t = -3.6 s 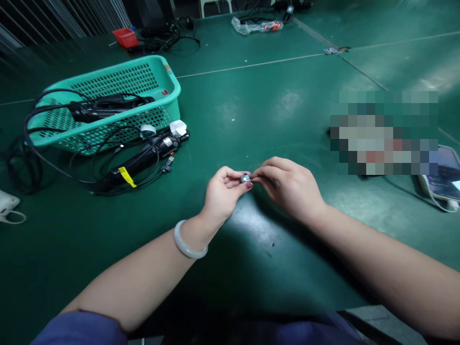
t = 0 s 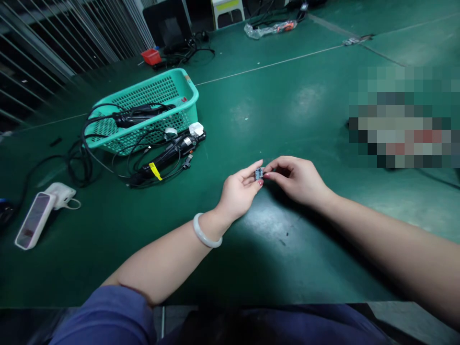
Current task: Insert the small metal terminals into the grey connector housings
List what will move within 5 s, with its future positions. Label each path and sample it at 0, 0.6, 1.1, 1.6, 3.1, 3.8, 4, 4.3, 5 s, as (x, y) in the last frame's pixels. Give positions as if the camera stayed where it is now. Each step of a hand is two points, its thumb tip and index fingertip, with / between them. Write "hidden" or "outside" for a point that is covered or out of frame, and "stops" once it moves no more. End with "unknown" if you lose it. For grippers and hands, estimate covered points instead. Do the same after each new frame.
grey connector housing: (259, 173) (260, 175) (260, 174) (261, 174) (250, 166) (255, 169) (254, 168) (247, 164) (254, 168)
small black insert: (264, 172) (265, 174) (265, 173) (265, 174) (257, 168) (260, 167) (259, 168) (256, 178) (264, 164)
left hand: (265, 182)/(263, 161) (264, 182)/(266, 161) (264, 180)/(264, 161) (267, 181)/(267, 162) (248, 165)/(249, 160) (260, 167)/(251, 168) (260, 168)/(251, 167) (251, 165)/(243, 162) (256, 168)/(251, 164)
right hand: (265, 174)/(264, 174) (264, 173)/(264, 177) (264, 172)/(264, 175) (265, 172)/(265, 175) (262, 169)/(258, 171) (264, 165)/(262, 168) (263, 167)/(260, 169) (259, 174)/(256, 173) (269, 160)/(266, 164)

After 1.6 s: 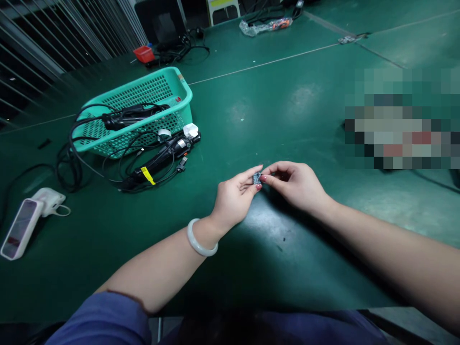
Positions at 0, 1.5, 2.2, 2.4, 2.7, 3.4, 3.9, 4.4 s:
grey connector housing: (257, 178) (246, 170) (251, 173) (250, 173) (243, 168) (250, 172) (258, 181) (258, 181)
small black insert: (261, 178) (253, 172) (256, 172) (255, 172) (252, 182) (260, 168) (258, 180) (259, 181)
left hand: (263, 186)/(263, 166) (244, 168)/(245, 164) (256, 171)/(247, 172) (256, 172)/(247, 171) (246, 169)/(239, 166) (252, 172)/(247, 167) (259, 177)/(263, 169) (260, 178)/(266, 172)
right hand: (261, 177)/(261, 179) (258, 173)/(254, 175) (260, 169)/(257, 172) (259, 171)/(256, 173) (255, 178)/(252, 177) (265, 164)/(262, 167) (260, 180)/(260, 183) (261, 180)/(260, 185)

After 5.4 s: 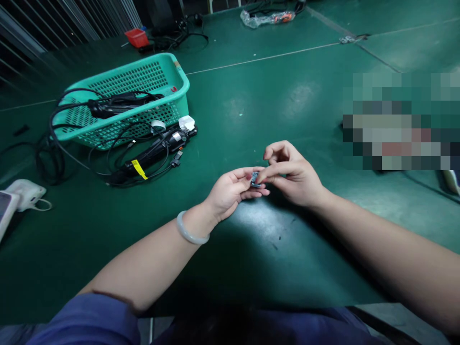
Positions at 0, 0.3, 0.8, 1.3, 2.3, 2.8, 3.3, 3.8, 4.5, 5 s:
grey connector housing: (255, 179) (255, 178) (248, 170) (251, 171) (246, 167) (244, 167) (245, 168) (253, 173) (248, 170) (242, 166)
rectangular slotted metal terminal: (251, 191) (251, 191) (251, 191) (251, 191) (251, 191) (254, 185) (257, 180) (255, 173) (249, 170) (244, 165)
left hand: (256, 178)/(264, 171) (255, 178)/(263, 170) (246, 170)/(245, 164) (252, 174)/(247, 168) (245, 170)/(242, 165) (244, 170)/(240, 165) (246, 170)/(242, 160) (257, 178)/(254, 166) (253, 175)/(248, 164) (241, 169)/(243, 160)
right hand: (258, 178)/(256, 184) (260, 176)/(255, 183) (266, 177)/(262, 174) (266, 166)/(264, 169) (258, 181)/(257, 182) (261, 181)/(256, 178) (265, 175)/(265, 179) (263, 169)/(260, 172) (256, 172)/(254, 168) (258, 168)/(255, 159)

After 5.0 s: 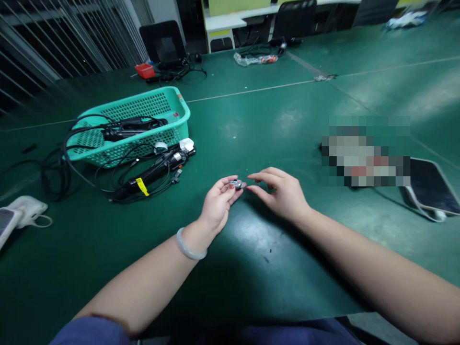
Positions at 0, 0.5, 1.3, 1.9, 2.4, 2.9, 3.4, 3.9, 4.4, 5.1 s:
grey connector housing: (236, 184) (193, 197) (195, 196) (231, 182) (239, 188) (244, 189) stops
rectangular slotted metal terminal: (236, 184) hidden hidden (250, 198) stops
left hand: (235, 187)/(236, 179) (190, 197)/(192, 192) (199, 195)/(200, 192) (231, 177)/(232, 173) (239, 185)/(243, 178) (245, 188)/(249, 179) (251, 192)/(250, 179) (254, 195)/(252, 179) (252, 197)/(251, 178) (252, 196)/(253, 181)
right hand: (249, 187)/(247, 178) (257, 176)/(251, 171) (255, 180)/(249, 174) (249, 190)/(243, 185) (254, 186)/(250, 186) (251, 188)/(248, 188) (250, 186)/(251, 191) (249, 186)/(253, 192) (251, 186)/(255, 192) (248, 189)/(253, 193)

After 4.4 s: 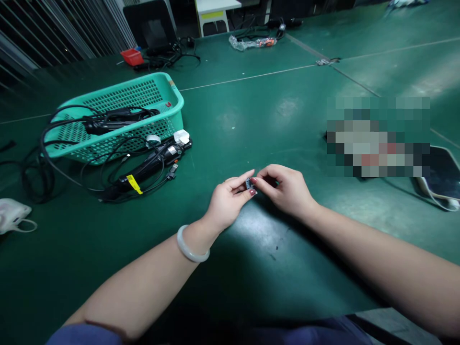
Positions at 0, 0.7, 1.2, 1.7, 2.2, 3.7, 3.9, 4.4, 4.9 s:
grey connector housing: (248, 184) (249, 185) (239, 181) (232, 177) (239, 181) (246, 185) (243, 181) (243, 180) (249, 185)
tiny metal contact: hidden hidden (259, 191) (259, 191) (259, 191) (259, 191) (259, 191) (257, 184) (256, 180)
left hand: (256, 191)/(254, 171) (256, 191)/(256, 174) (246, 185)/(245, 173) (238, 177)/(235, 169) (242, 181)/(243, 172) (255, 192)/(247, 181) (247, 183)/(242, 176) (246, 182)/(242, 175) (253, 189)/(248, 180)
right hand: (254, 179)/(259, 186) (251, 183)/(256, 187) (252, 185)/(249, 183) (253, 188)/(250, 193) (256, 181)/(254, 183) (258, 183)/(248, 181) (262, 178)/(254, 176) (260, 181)/(257, 187) (261, 179)/(259, 181)

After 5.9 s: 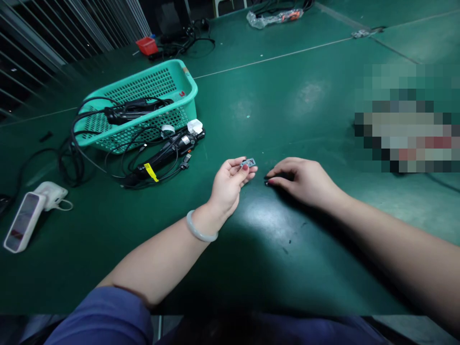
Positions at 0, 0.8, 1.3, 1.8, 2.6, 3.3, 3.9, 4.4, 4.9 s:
grey connector housing: (248, 164) (257, 170) (258, 173) (259, 174) (257, 171) (257, 170) (257, 171) (260, 172) (262, 176)
rectangular slotted metal terminal: (271, 184) (271, 184) (271, 184) (271, 184) (270, 184) (268, 181) (267, 178) (275, 165) (265, 175)
tiny metal contact: (267, 181) (268, 167) (263, 172) hidden hidden hidden hidden hidden hidden
left hand: (250, 165)/(244, 161) (264, 173)/(252, 167) (267, 175)/(255, 171) (269, 177)/(256, 172) (264, 173)/(253, 168) (263, 171)/(253, 167) (263, 173)/(252, 167) (267, 178)/(256, 169) (268, 182)/(259, 171)
right hand: (269, 178)/(268, 179) (276, 168)/(270, 168) (277, 174)/(262, 173) (279, 175)/(259, 170) (272, 179)/(267, 183) (270, 172)/(266, 176) (274, 175)/(270, 175) (282, 162)/(280, 167) (272, 171)/(270, 174)

